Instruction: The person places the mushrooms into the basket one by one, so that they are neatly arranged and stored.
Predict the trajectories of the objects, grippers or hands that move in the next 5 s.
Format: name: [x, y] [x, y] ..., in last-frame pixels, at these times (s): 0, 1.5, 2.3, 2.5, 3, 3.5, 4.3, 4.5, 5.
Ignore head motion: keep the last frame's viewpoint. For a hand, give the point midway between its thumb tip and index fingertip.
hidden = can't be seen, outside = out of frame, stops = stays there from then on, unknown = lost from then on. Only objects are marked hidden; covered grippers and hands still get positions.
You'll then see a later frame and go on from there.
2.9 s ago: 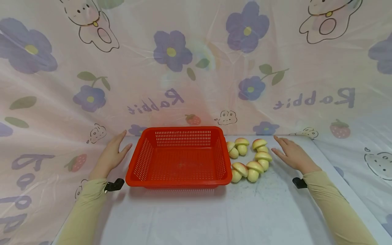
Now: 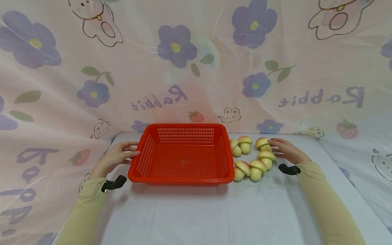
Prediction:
yellow toy mushroom with reddish cap: [263, 144] [263, 144] [264, 144] [264, 144] [269, 141] [269, 136] [245, 129] [240, 129] [225, 127]
right hand: [273, 141] [267, 142] [267, 141] [268, 141] [273, 136] [272, 130] [248, 124] [243, 124] [228, 121]

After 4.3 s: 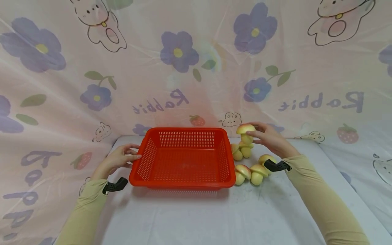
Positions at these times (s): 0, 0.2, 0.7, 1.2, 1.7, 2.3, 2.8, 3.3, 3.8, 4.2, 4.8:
yellow toy mushroom with reddish cap: [246, 133] [241, 132] [226, 130] [211, 128] [200, 130] [191, 136] [182, 142] [178, 147] [179, 149] [178, 150] [162, 155]
right hand: [249, 128] [244, 128] [229, 124] [213, 123] [201, 126] [190, 132] [182, 140] [178, 146] stops

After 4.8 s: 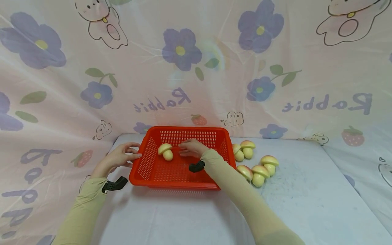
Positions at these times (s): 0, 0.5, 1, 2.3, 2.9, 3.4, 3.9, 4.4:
right hand: [180, 146] [174, 153] [176, 148] [213, 118] [246, 121] [277, 130] [290, 147] [289, 155]

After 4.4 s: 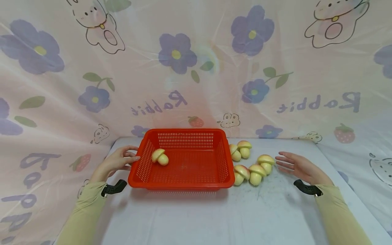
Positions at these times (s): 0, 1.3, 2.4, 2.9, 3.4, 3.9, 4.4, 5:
right hand: [284, 154] [276, 157] [271, 159] [270, 159] [269, 159] [273, 159] [274, 159] [277, 155]

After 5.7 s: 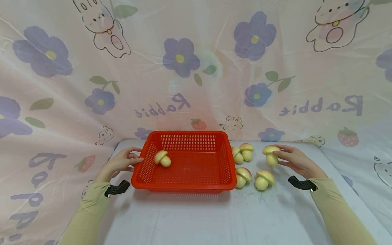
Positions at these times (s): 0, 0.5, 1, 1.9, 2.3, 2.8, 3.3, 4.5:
yellow toy mushroom with reddish cap: [271, 155] [267, 149] [259, 145] [234, 141] [226, 141] [215, 143] [204, 147] [187, 148]
right hand: [277, 149] [272, 142] [263, 139] [236, 136] [228, 136] [216, 138] [205, 143] [189, 144]

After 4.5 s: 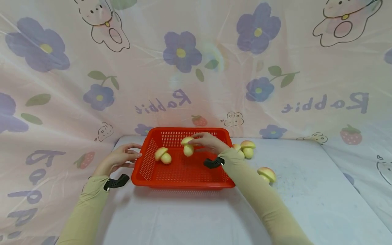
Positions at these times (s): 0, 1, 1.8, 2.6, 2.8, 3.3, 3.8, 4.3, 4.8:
yellow toy mushroom with reddish cap: [188, 146] [184, 149] [183, 150] stops
right hand: [190, 141] [185, 144] [185, 146] [184, 147] [185, 146] [185, 145] [188, 142] [192, 136] [199, 133]

